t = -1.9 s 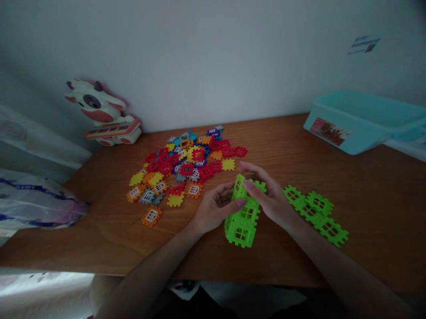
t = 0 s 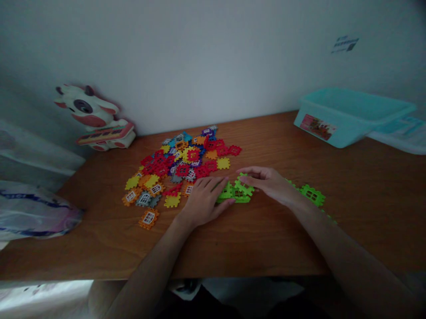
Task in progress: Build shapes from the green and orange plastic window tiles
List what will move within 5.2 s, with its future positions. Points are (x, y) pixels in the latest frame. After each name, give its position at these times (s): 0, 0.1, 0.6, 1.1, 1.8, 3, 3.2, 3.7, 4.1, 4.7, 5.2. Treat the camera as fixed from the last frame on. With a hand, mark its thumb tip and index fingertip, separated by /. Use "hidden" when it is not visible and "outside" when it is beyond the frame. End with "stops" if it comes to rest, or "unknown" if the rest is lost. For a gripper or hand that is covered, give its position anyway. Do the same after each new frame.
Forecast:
strip of three green window tiles: (306, 200) (306, 200) (306, 200) (306, 200) (306, 200) (306, 200) (306, 200) (306, 200) (306, 200) (296, 202) (288, 194)
right hand: (239, 179)/(235, 174) (236, 182)/(231, 175) (233, 185)/(230, 181) (233, 185)/(233, 182) (233, 185)/(229, 181) (229, 188)/(229, 180) (230, 192)/(230, 179) (233, 195)/(234, 184) (270, 194)/(270, 192) (276, 190)/(276, 181) (268, 185)/(266, 176)

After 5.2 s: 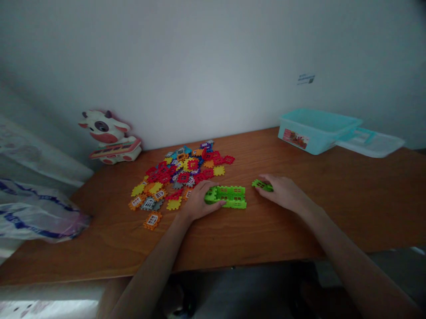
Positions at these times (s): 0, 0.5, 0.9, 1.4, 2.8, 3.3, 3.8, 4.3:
green window-tile box assembly: (225, 197) (236, 193) (238, 192) (242, 194) (244, 195) stops
strip of three green window tiles: (273, 191) (284, 190) (288, 194) (288, 181) (253, 191) (254, 193) (251, 193) (251, 192)
left hand: (223, 201)/(219, 186) (233, 197)/(231, 183) (234, 197)/(231, 183) (236, 199)/(236, 181) (243, 206)/(239, 180) (241, 205)/(241, 184) (240, 202)/(242, 184) (236, 197)/(245, 182)
right hand: (257, 186)/(256, 180) (269, 172)/(264, 173) (277, 174)/(275, 172) (289, 177)/(284, 169) (257, 202)/(250, 185) (258, 202)/(247, 186) (257, 201)/(248, 191) (256, 201)/(247, 191)

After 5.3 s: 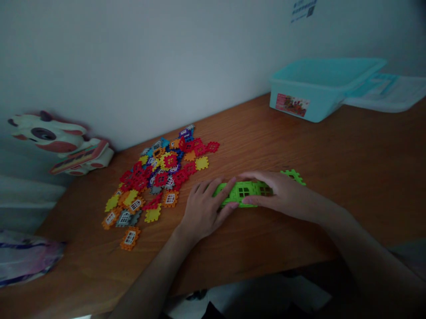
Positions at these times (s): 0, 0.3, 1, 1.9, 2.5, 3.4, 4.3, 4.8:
green window-tile box assembly: (240, 194) (242, 195) (233, 194) (195, 172) (193, 168) (204, 177) (225, 187) (223, 186)
strip of three green window tiles: (243, 191) (242, 193) (234, 191) hidden hidden hidden hidden hidden
single green window tile: (292, 178) (292, 178) (292, 178) (291, 179) (289, 176) (269, 173) (263, 182) (266, 183)
left hand: (235, 204)/(236, 180) (234, 206)/(231, 181) (230, 206)/(228, 177) (180, 168)/(196, 162) (181, 167)/(195, 170) (204, 181)/(206, 173) (202, 185)/(209, 179) (197, 186)/(204, 178)
right hand: (243, 199)/(237, 177) (254, 213)/(246, 179) (228, 211)/(234, 162) (276, 187)/(274, 170) (281, 180)/(286, 176) (262, 157)/(254, 160) (237, 190)/(245, 164) (242, 188)/(249, 169)

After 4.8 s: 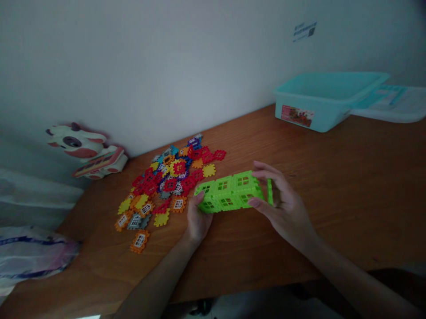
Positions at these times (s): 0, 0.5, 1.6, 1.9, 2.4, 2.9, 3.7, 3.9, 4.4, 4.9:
green window-tile box assembly: (229, 193) (232, 198) (239, 213) (242, 219) (245, 224) (228, 196) (219, 194) (206, 192) (204, 192) (202, 192)
single green window tile: (270, 191) (270, 195) (279, 212) (282, 216) hidden hidden hidden hidden hidden hidden
left hand: (205, 192)/(211, 185) (204, 198)/(207, 185) (209, 208)/(204, 178) (206, 210)/(214, 186) (217, 218)/(226, 211) (211, 188)/(213, 186) (201, 186)/(202, 184) (171, 179)/(190, 179) (188, 186)/(196, 177) (186, 181)/(195, 177)
right hand: (247, 196)/(253, 177) (246, 205)/(251, 175) (250, 222)/(261, 171) (266, 222)/(258, 181) (261, 216)/(257, 209) (234, 178)/(238, 182) (222, 183)/(228, 180) (210, 205)/(218, 183) (211, 207)/(212, 188) (205, 211)/(205, 191)

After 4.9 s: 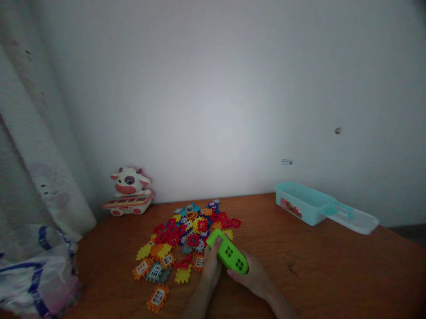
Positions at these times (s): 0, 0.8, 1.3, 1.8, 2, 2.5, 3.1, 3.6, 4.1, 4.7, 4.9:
left hand: (220, 237)/(222, 236) (224, 247)/(223, 242) (224, 243)/(222, 242) (224, 244)/(222, 243) (223, 246)/(221, 244) (224, 245)/(222, 245) (222, 246)/(221, 247) (222, 245)/(220, 245) (221, 249)/(220, 249) (221, 251)/(222, 250) (223, 253)/(223, 251)

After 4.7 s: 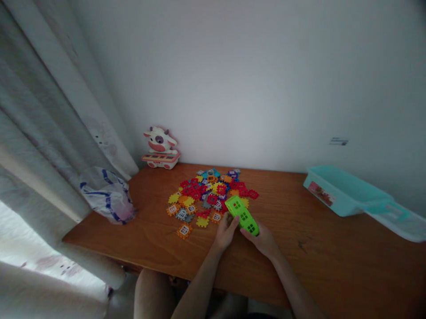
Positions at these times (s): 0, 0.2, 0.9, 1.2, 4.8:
green window-tile box assembly: (242, 216) (243, 218) (276, 200) (294, 192) hidden
left hand: (238, 217)/(238, 215) (239, 219)/(239, 216) (244, 223)/(244, 227) (246, 226)/(245, 231) (179, 213)/(181, 206)
right hand: (242, 229)/(242, 221) (244, 230)/(246, 216) (271, 209)/(278, 206) (283, 197)/(296, 200) unknown

